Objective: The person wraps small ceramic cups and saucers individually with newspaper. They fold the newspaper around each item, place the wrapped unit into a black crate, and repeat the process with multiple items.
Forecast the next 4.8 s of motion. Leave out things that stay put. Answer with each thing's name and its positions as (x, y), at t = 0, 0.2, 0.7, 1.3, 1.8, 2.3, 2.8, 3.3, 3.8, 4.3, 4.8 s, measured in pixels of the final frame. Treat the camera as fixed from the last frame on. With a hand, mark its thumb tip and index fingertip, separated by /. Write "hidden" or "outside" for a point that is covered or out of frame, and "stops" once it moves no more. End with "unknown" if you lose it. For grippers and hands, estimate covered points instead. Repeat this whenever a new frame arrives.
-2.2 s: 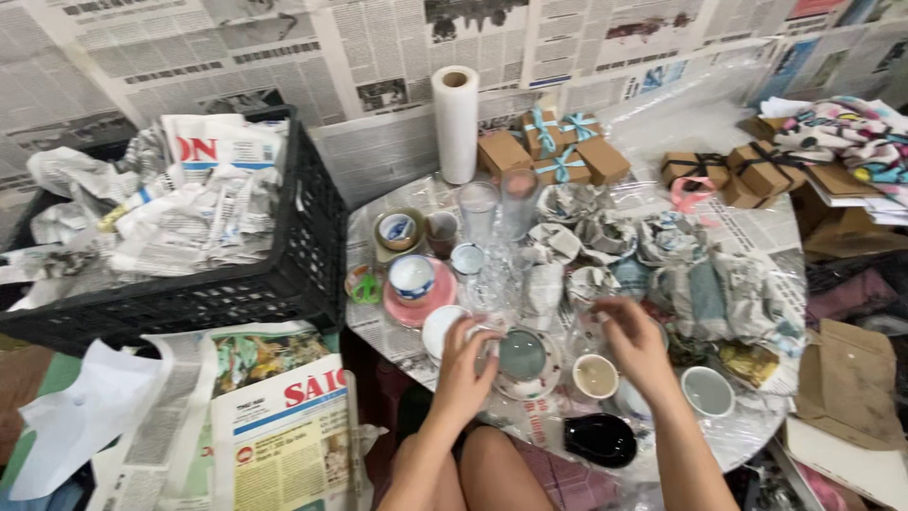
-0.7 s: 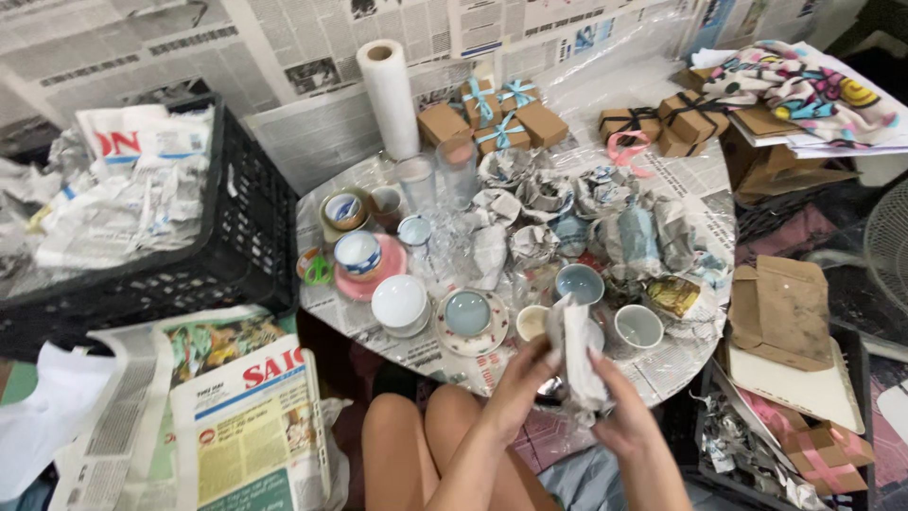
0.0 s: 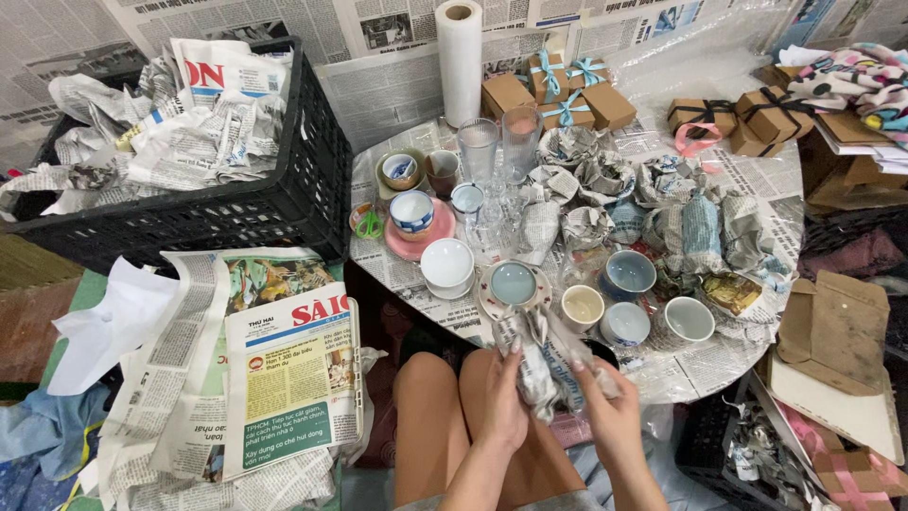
newspaper sheet with blue headline: (542, 362) (550, 370) (578, 354) (599, 340) (568, 309) (527, 304) (474, 262) (413, 256) (414, 259) (426, 256) (432, 258)
small clear stemmed glass: hidden hidden hidden hidden hidden (498, 369) (626, 315) (598, 229) (521, 221) stops
left hand: (513, 350)/(519, 334) (513, 353)/(531, 343) (512, 354)/(531, 349) (508, 353)/(530, 347) (491, 351)/(494, 333) (464, 359)/(489, 345) (398, 309)/(414, 291) (364, 321)/(374, 305) (366, 320)/(374, 304) (372, 319)/(383, 303) (377, 321)/(388, 307)
right hand: (576, 366)/(571, 365) (587, 361)/(576, 358) (646, 334)/(640, 322) (688, 314)/(692, 303) (555, 378)/(568, 363) (496, 377)/(495, 350) (636, 315)/(620, 301) (585, 239)/(596, 217) (516, 237)/(522, 223) (513, 238)/(525, 228) (520, 239)/(535, 221)

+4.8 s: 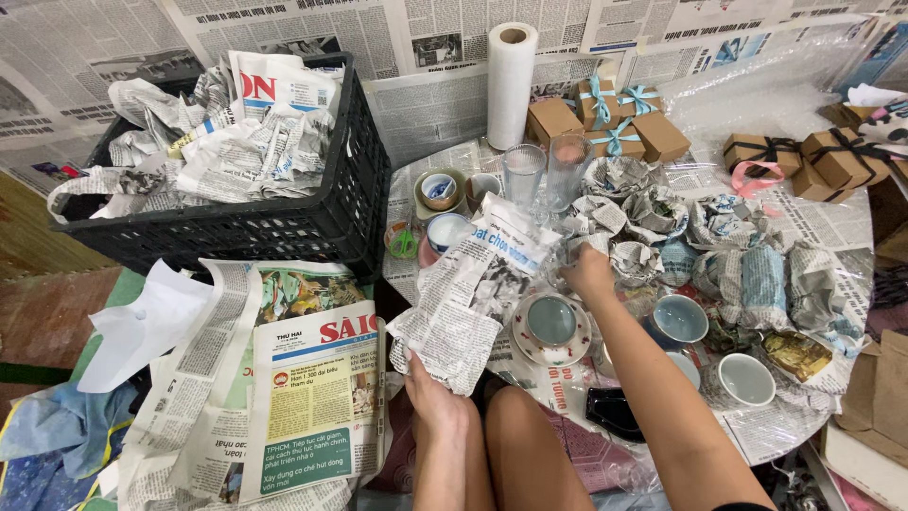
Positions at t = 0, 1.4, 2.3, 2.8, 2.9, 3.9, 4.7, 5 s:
newspaper sheet with blue headline: (471, 291) (564, 412) (552, 372) (541, 391) (543, 394) (514, 387) (250, 136) (294, 139)
small clear stemmed glass: (567, 258) (552, 268) (552, 268) (552, 268) (552, 268) (552, 268) hidden hidden
left hand: (409, 352)/(420, 336) (493, 378)/(502, 357) (502, 360)/(464, 324) (520, 384)/(517, 357) (521, 388)/(520, 360) (473, 388)/(486, 390) (266, 169)/(233, 143) (288, 171)/(289, 168)
right hand: (560, 273)/(577, 255) (635, 378)/(626, 353) (598, 396)/(593, 378) (578, 469)/(546, 440) (572, 452)/(556, 418) (535, 394)/(527, 365) (288, 172)/(269, 136) (296, 197)/(299, 173)

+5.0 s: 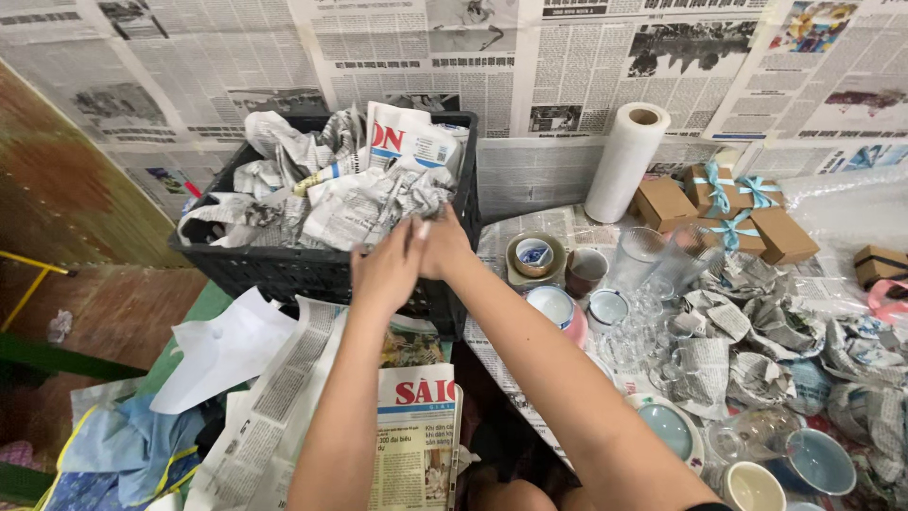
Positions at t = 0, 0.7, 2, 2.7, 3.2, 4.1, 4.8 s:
left hand: (416, 233)/(410, 225) (437, 257)/(410, 228) outside outside outside outside outside
right hand: (405, 252)/(409, 225) (453, 292)/(455, 250) outside outside outside outside outside

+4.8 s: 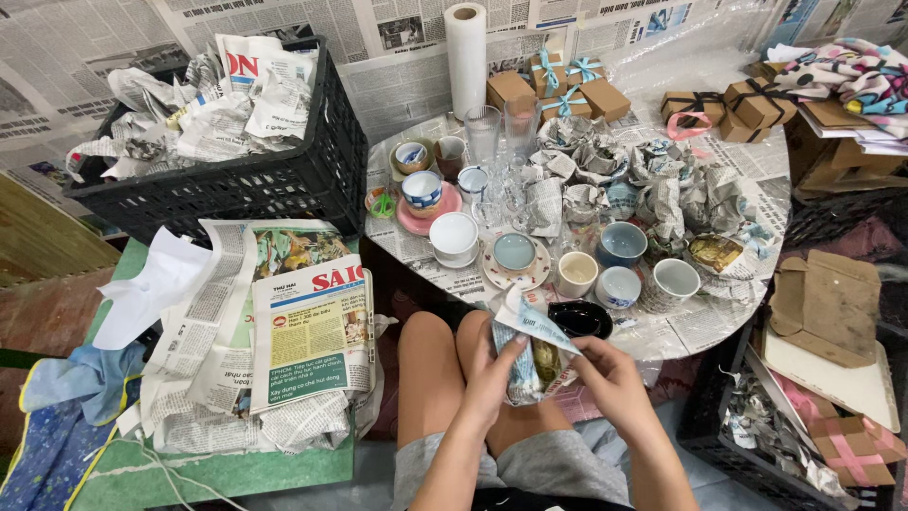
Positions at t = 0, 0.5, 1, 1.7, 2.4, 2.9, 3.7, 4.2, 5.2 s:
newspaper sheet with light blue panel: (532, 351) (549, 360) (579, 348) (739, 282) (747, 282) (722, 273) (685, 281) (577, 317) (520, 297)
small clear stemmed glass: hidden hidden hidden (495, 342) (501, 195) (504, 200) (502, 206) (502, 206) hidden
left hand: (520, 338)/(510, 314) (519, 344)/(528, 333) (513, 344)/(529, 342) (491, 313)/(495, 311) (511, 212)/(506, 187) (502, 220)/(512, 195) (507, 223)/(505, 200) (503, 277)/(500, 261) (459, 288)/(464, 283)
right hand: (572, 356)/(563, 350) (608, 339)/(594, 332) (677, 319)/(662, 303) (868, 354)/(847, 312) (844, 316)/(826, 293) (834, 302)/(815, 287) (786, 303)/(770, 292) (688, 283)/(652, 282) (586, 292)/(580, 278)

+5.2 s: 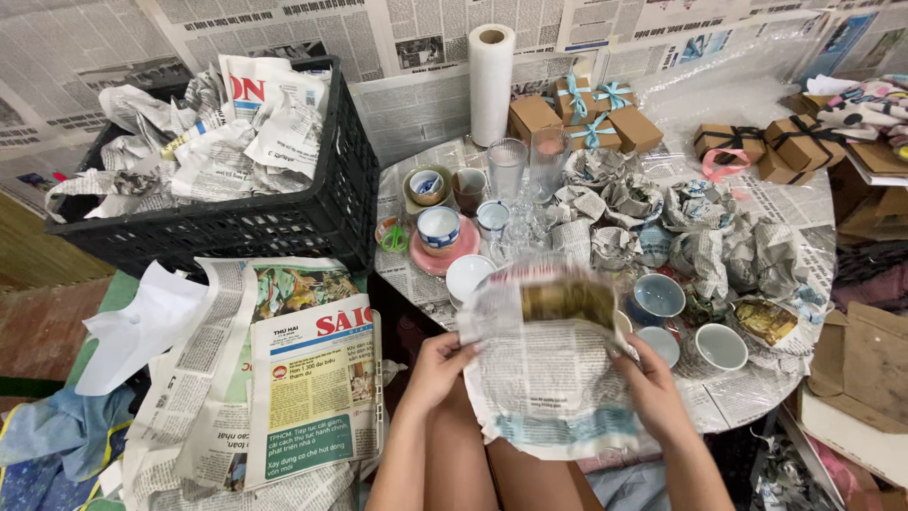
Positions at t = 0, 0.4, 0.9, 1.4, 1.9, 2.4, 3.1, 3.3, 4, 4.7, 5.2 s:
newspaper sheet with light blue panel: (546, 362) (542, 392) (542, 362) (552, 394) (553, 359) (540, 387) (473, 367) (414, 322) (241, 138) (276, 154) (286, 166)
left hand: (479, 350)/(485, 343) (455, 362)/(483, 354) (470, 352)/(456, 321) (511, 398)/(505, 332) (520, 360)/(518, 355) (484, 353)/(499, 337) (434, 349)/(427, 331) (364, 315)/(358, 296) (233, 146)/(232, 131) (285, 202)/(287, 185) (288, 206)/(294, 194)
right hand: (619, 360)/(613, 342) (642, 361)/(611, 363) (595, 357)/(601, 331) (592, 392)/(593, 343) (575, 376)/(572, 361) (569, 380)/(562, 383) (507, 377)/(505, 364) (455, 333)/(453, 316) (262, 189)/(267, 164) (296, 174)/(297, 169) (292, 183)/(295, 184)

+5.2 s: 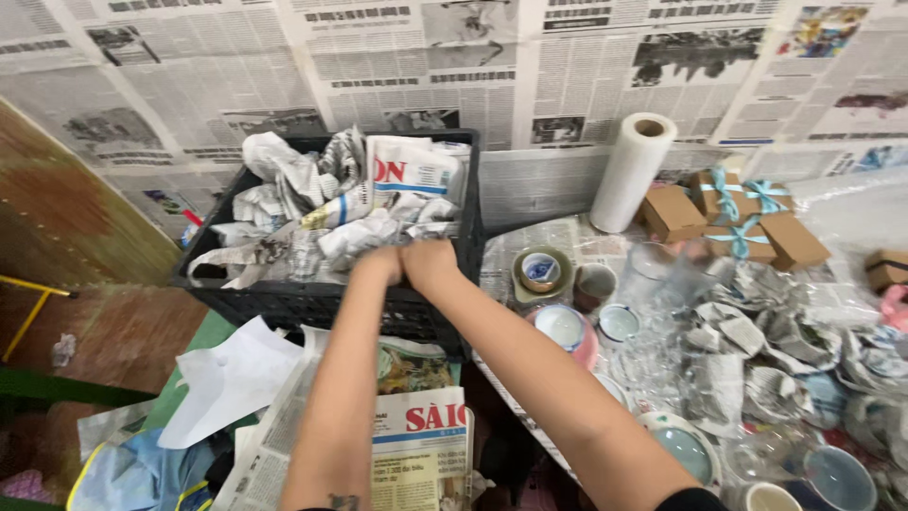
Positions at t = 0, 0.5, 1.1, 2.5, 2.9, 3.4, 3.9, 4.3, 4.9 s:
newspaper sheet with light blue panel: (409, 238) (407, 257) stops
newspaper-wrapped tumbler: (717, 393) (717, 393) (717, 393) (801, 372) outside outside outside outside outside
clear glass cup: (769, 451) (769, 451) (769, 451) (773, 443) (759, 423) (752, 402) (735, 414) stops
left hand: (401, 277)/(406, 262) (510, 318)/(505, 288) (760, 454)/(755, 434) (797, 482)/(760, 411) (780, 468)/(753, 400) (774, 444)/(744, 377) outside outside outside
right hand: (415, 262)/(415, 260) (543, 374)/(528, 341) (772, 383)/(767, 362) (828, 367)/(836, 355) outside outside outside outside outside

